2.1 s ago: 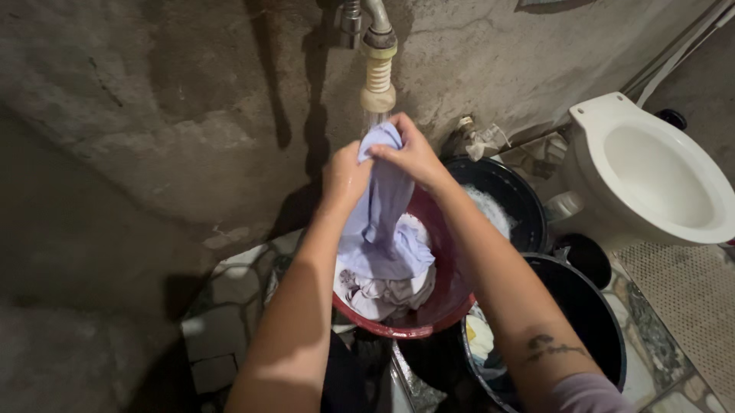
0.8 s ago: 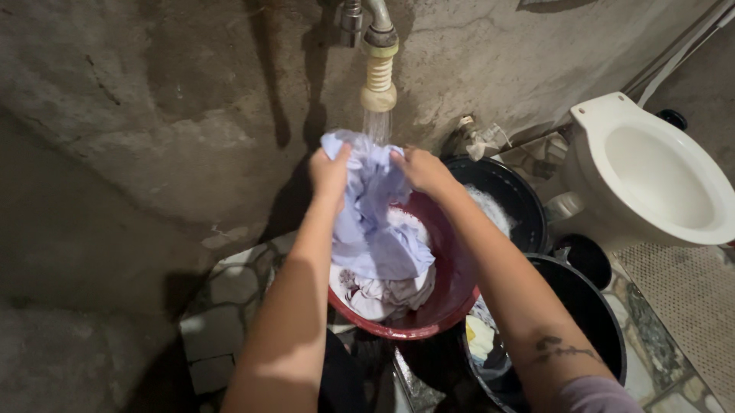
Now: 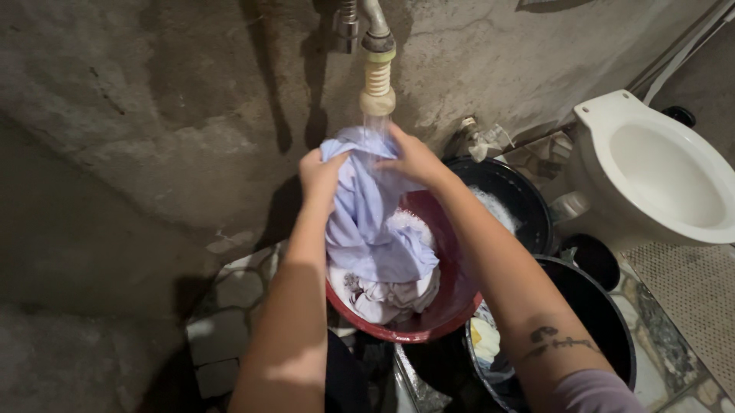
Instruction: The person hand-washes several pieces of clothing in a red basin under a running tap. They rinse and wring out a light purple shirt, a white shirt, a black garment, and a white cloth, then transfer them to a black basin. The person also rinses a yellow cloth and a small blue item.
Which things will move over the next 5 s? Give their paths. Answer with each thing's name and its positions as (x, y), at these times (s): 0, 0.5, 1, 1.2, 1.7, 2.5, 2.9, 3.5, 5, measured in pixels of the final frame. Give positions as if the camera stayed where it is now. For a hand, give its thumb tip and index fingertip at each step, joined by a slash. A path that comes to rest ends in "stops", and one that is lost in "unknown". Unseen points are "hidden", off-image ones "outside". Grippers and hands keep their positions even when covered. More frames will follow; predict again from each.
light purple shirt: (362, 193) (365, 199) (368, 201) (370, 192) (374, 193) (369, 196) (371, 194) (365, 173) (365, 174)
left hand: (348, 151)/(343, 152) (357, 155)/(369, 158) (372, 153)/(370, 145) (369, 146)/(366, 138) (323, 159)/(347, 161) (347, 163)/(351, 153) (341, 143)/(344, 146) (300, 144)/(327, 129) (353, 143)/(369, 139)
right hand: (373, 165)/(377, 132) (357, 150)/(359, 155) (384, 164)/(388, 138) (377, 184)/(373, 148) (397, 151)/(380, 143) (403, 172)/(404, 161) (416, 167)/(405, 169) (400, 178)/(393, 164) (363, 149)/(366, 146)

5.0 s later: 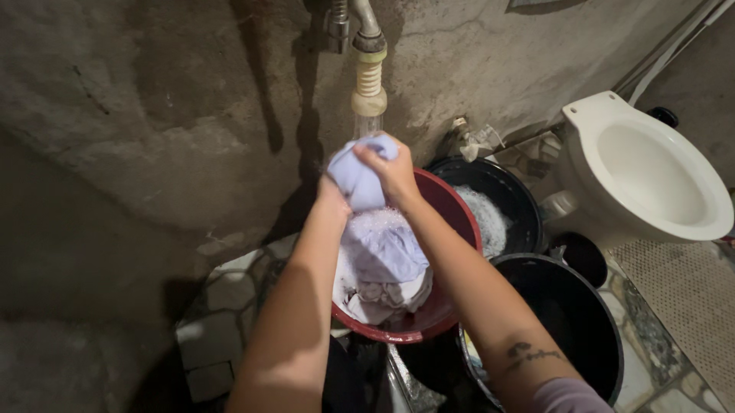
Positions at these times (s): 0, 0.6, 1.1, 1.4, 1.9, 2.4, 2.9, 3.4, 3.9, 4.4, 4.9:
light purple shirt: (358, 174) (379, 170) (380, 200) (370, 182) (368, 178) (371, 183) (377, 187) (398, 200) (363, 185) (369, 181) (377, 186)
left hand: (347, 144)/(362, 139) (357, 143)/(348, 149) (345, 141)/(348, 159) (350, 139)/(362, 140) (321, 129)/(332, 147) (362, 141)/(356, 151) (348, 139)/(349, 165) (391, 170)/(375, 174) (326, 126)/(343, 128) (345, 143)/(343, 163) (326, 123)/(340, 130)
right hand: (356, 150)/(359, 147) (391, 150)/(381, 149) (403, 172)/(400, 161) (382, 188)/(376, 150) (380, 140)/(383, 140) (396, 127)/(387, 123) (416, 150)/(413, 152) (408, 115)/(406, 120) (369, 189)/(371, 163) (394, 123)/(396, 114) (405, 152)/(432, 158)

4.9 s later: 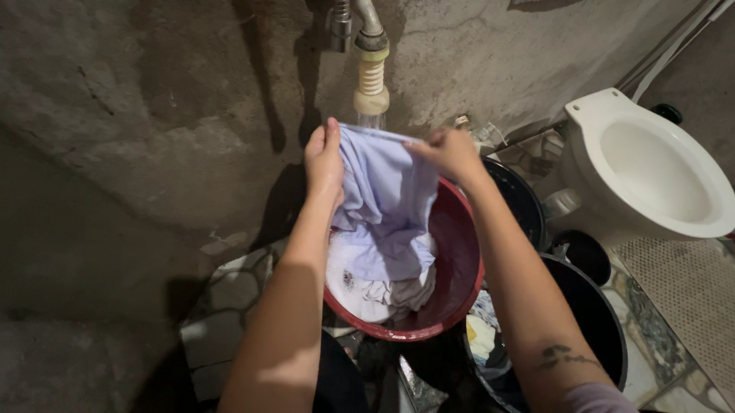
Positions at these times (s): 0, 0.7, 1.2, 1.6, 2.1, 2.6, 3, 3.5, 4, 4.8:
light purple shirt: (381, 184) (375, 168) (393, 137) (365, 156) (385, 159) (368, 181) (381, 165) (386, 168) (451, 194) (576, 322)
left hand: (331, 121)/(345, 128) (348, 132)/(345, 156) (368, 167)/(363, 156) (341, 135)/(339, 127) (357, 184)/(358, 176) (349, 143)/(373, 149) (355, 142)/(363, 143) (362, 145)/(362, 148) (428, 175)/(414, 175) (493, 261)/(485, 253)
right hand: (409, 150)/(437, 156) (422, 116)/(401, 114) (444, 106)/(430, 94) (418, 151)/(395, 157) (409, 125)/(402, 125) (357, 166)/(362, 162) (393, 136)/(369, 142) (398, 141)/(390, 143) (417, 170)/(409, 172) (532, 247)/(534, 248)

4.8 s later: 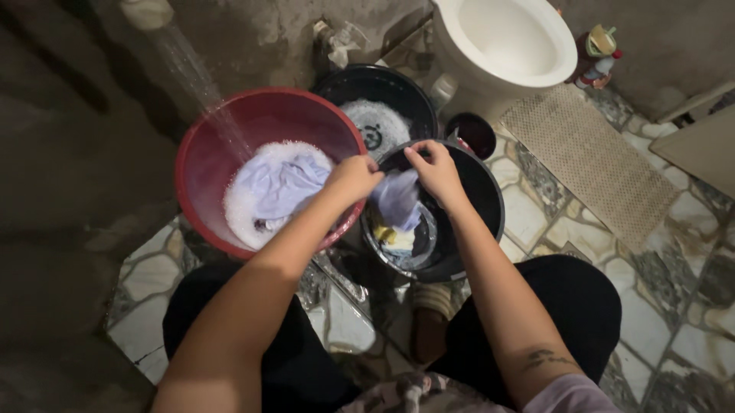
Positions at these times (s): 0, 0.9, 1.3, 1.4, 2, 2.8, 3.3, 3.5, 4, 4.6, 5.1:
light purple shirt: (397, 200) (210, 237) stops
light purple shirt: (283, 184) (248, 160) (200, 108) (203, 121) (210, 144) (206, 144) (222, 126) (218, 127) (187, 95) (213, 107) (201, 114)
left hand: (382, 177)/(375, 172) (241, 178)/(220, 151) (187, 130)/(183, 125) (183, 126)/(180, 121) (206, 112)/(199, 99) (178, 89)/(201, 91) (182, 97)/(184, 91) (189, 91)/(184, 89) (192, 84)/(156, 88) (171, 116)/(180, 105) (178, 90)/(188, 79)
right hand: (408, 151)/(412, 152) (230, 127)/(230, 129) (200, 65)/(193, 40) (220, 86)/(221, 75) (229, 135)/(205, 93) (165, 84)/(179, 88) (235, 83)/(220, 105) (223, 111)/(223, 126) (186, 2)/(191, 9) (255, 28)/(257, 36) (228, 147)/(222, 128)

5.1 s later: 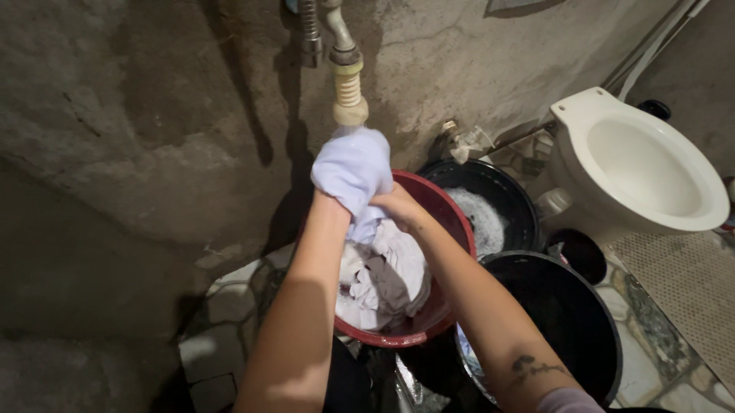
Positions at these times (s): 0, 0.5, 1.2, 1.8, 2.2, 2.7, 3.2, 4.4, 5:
light purple shirt: (354, 172) (375, 175) (364, 185) (356, 168) (369, 171) (385, 189) (346, 204) (357, 195) (391, 174)
left hand: (339, 148)/(347, 140) (324, 157)/(347, 183) (334, 163)/(353, 153) (331, 149)/(353, 146) (351, 143)/(355, 154) (363, 167)/(360, 155) (325, 138)/(336, 145) (348, 144)/(350, 152) (340, 144)/(334, 148)
right hand: (361, 201)/(357, 182) (394, 150)/(389, 134) (382, 157)/(352, 164) (365, 141)/(369, 151) (372, 150)/(356, 147) (412, 176)/(399, 175) (355, 199)/(362, 155) (357, 184)/(367, 168) (460, 114)/(445, 116)

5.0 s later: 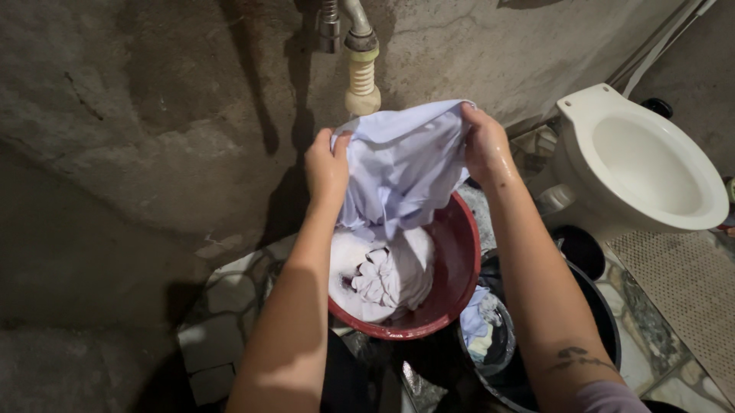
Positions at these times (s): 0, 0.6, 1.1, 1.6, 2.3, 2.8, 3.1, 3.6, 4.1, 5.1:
light purple shirt: (396, 166) (356, 172) (364, 175) (369, 166) (366, 173) (352, 168) (358, 167) (363, 187) (420, 203) (496, 313)
left hand: (346, 134)/(339, 138) (308, 116)/(329, 105) (301, 140)/(327, 139) (344, 155)/(370, 153) (333, 157)/(354, 169) (319, 143)/(336, 139) (327, 145)/(320, 140) (350, 141)/(349, 146) (430, 175)/(416, 172) (440, 256)/(427, 251)
right hand: (467, 107)/(452, 108) (349, 187)/(366, 140) (399, 138)/(381, 139) (387, 126)/(370, 128) (382, 136)/(381, 131) (371, 136)/(353, 143) (373, 136)/(374, 137) (370, 147)/(363, 145) (422, 172)/(413, 172) (496, 254)/(502, 244)

